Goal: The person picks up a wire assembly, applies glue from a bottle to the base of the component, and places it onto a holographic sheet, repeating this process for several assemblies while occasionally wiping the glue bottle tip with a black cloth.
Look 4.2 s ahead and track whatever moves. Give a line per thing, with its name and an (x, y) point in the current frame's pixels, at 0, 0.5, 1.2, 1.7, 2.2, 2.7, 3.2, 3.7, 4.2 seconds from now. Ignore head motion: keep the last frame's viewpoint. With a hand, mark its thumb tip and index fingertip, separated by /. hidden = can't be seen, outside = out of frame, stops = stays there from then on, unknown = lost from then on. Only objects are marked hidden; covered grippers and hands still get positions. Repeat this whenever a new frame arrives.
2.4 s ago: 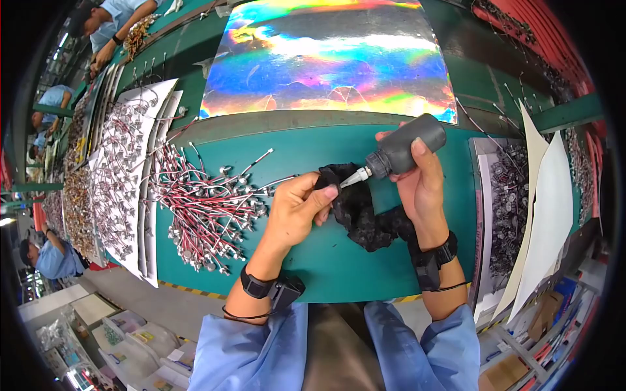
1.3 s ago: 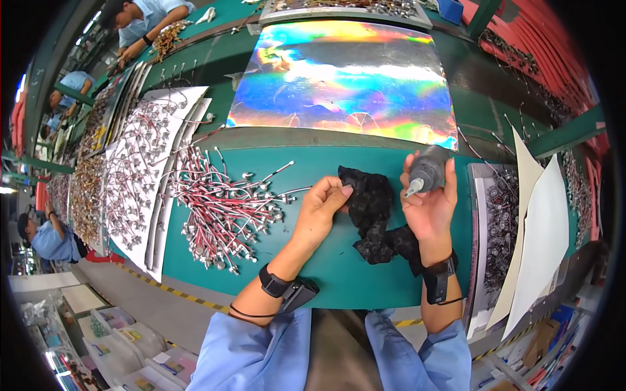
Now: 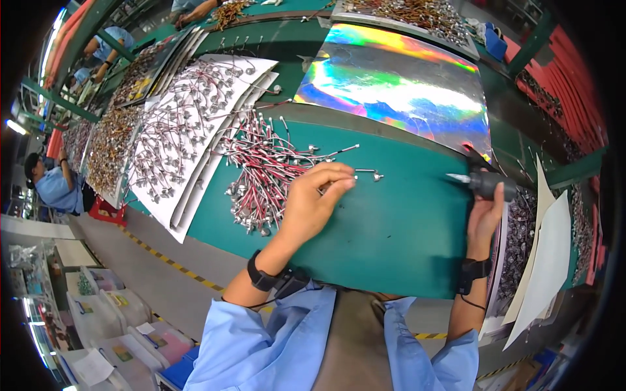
dark glue bottle: (487, 185) (481, 164) (466, 163) (463, 160) (464, 159) (462, 160) (464, 159) stops
red and white wire assembly: (358, 171) (350, 157) (375, 174) (379, 178) (377, 186) (230, 124) (379, 141) (388, 146) (385, 144)
left hand: (349, 184)/(351, 180) (371, 179)/(372, 174) (367, 174)/(370, 170) (371, 171)/(372, 169) (360, 177)/(375, 170) (246, 100)/(246, 79) (376, 169)/(388, 159) (390, 195)/(385, 180) (389, 185)/(392, 175)
right hand: (504, 186)/(497, 175) (504, 167)/(487, 147) (485, 163)/(472, 149) (482, 160)/(471, 148) (483, 159)/(469, 148) (481, 159)/(467, 148) (484, 159)/(469, 147) stops

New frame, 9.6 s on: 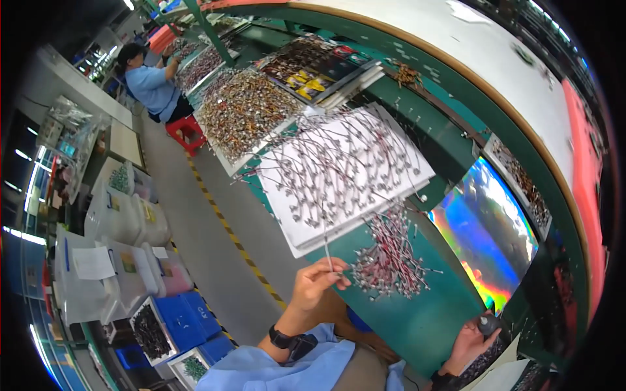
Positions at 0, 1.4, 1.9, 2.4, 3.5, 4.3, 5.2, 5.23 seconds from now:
dark glue bottle: (487, 324) hidden (363, 284) (448, 300) (486, 296) (479, 296) (499, 287) (494, 289)
red and white wire assembly: (327, 246) (174, 104) hidden hidden hidden hidden hidden hidden
left hand: (333, 275)/(339, 272) (178, 104)/(179, 103) (192, 117)/(196, 119) (249, 208)/(258, 209) (349, 263)/(350, 261) (339, 262)/(339, 258) (332, 251)/(330, 250) (333, 251)/(331, 250)
right hand: (498, 328)/(494, 311) (414, 280)/(414, 267) (384, 236)/(392, 224) (459, 312)/(455, 290) (497, 302)/(493, 287) (490, 304)/(482, 284) (518, 290)/(509, 270) (511, 294)/(503, 274)

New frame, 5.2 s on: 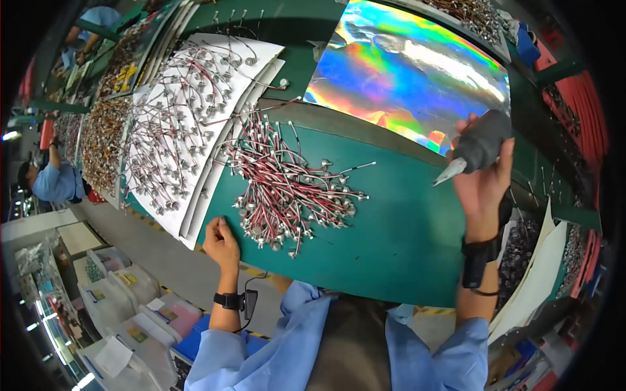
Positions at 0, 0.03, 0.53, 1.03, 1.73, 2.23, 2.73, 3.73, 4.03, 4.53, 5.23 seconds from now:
dark glue bottle: (480, 143) (475, 151) (458, 182) (466, 179) (455, 159) (447, 156) (445, 156) (519, 176) (513, 163) (512, 156) (492, 152)
red and white wire assembly: hidden hidden hidden hidden hidden hidden (291, 119) (293, 95) (292, 92) (285, 97) (259, 61)
left hand: (219, 223)/(220, 222) (220, 221)/(220, 221) (216, 230)/(218, 222) (211, 250)/(207, 235) (341, 181)/(337, 166) (331, 183)/(332, 173) (303, 151)/(302, 141) (320, 92)/(323, 84) (317, 94)/(321, 87) (313, 88)/(314, 85) (214, 91)/(225, 19)
right hand: (520, 135)/(481, 107) (511, 147)/(475, 118) (484, 190)/(463, 166) (482, 186)/(462, 161) (473, 159)/(454, 147) (466, 153)/(449, 145) (464, 153)/(446, 145) (527, 173)/(521, 165) (526, 165)/(521, 157) (526, 160)/(517, 151) (507, 157)/(496, 145)

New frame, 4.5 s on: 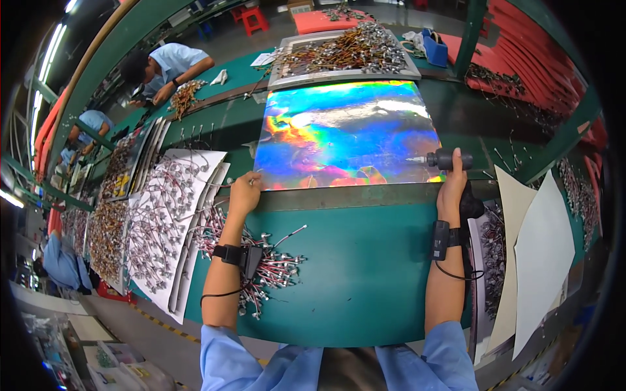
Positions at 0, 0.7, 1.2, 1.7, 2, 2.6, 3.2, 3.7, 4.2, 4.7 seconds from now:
dark glue bottle: (447, 159) (418, 167) (410, 169) (420, 173) (406, 169) (373, 188) (382, 182) (390, 174) (371, 195) (373, 195)
red and white wire assembly: (235, 192) (160, 167) (220, 154) (335, 186) (319, 187) (319, 182) (313, 181) (309, 183) (314, 181) (316, 183)
left hand: (254, 180)/(255, 177) (140, 179)/(148, 151) (223, 161)/(215, 142) (331, 222)/(329, 215) (328, 222)/(327, 213) (322, 219)/(322, 209) (322, 219)/(320, 209) (319, 219)/(317, 209) (322, 220)/(321, 210) (323, 222)/(322, 212)
right hand: (460, 153)/(451, 152) (433, 163)/(421, 159) (430, 164)/(414, 160) (439, 167)/(427, 157) (426, 168)/(414, 144) (365, 202)/(386, 159) (381, 186)/(390, 155) (410, 155)/(390, 159) (360, 207)/(387, 162) (363, 205)/(388, 163)

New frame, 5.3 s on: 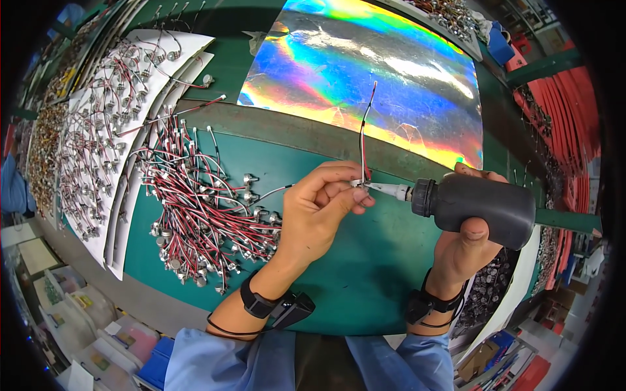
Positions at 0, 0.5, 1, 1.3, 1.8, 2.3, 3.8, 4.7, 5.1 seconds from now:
dark glue bottle: (472, 206) (470, 207) (472, 205) (473, 204) (473, 202) (483, 182) (509, 173) (481, 169) (484, 179)
red and white wire assembly: (361, 130) (359, 131) (359, 131) (359, 131) (361, 131) (369, 127) outside stops
red and white wire assembly: hidden hidden hidden hidden hidden hidden hidden (218, 140) (350, 149)
right hand: (478, 233)/(489, 164) (471, 231)/(487, 166) (471, 228)/(488, 166) (472, 224)/(487, 167) (473, 219)/(488, 164) (491, 189)/(494, 154) (530, 176)/(516, 160) (512, 167)/(492, 148) (521, 180)/(495, 148)

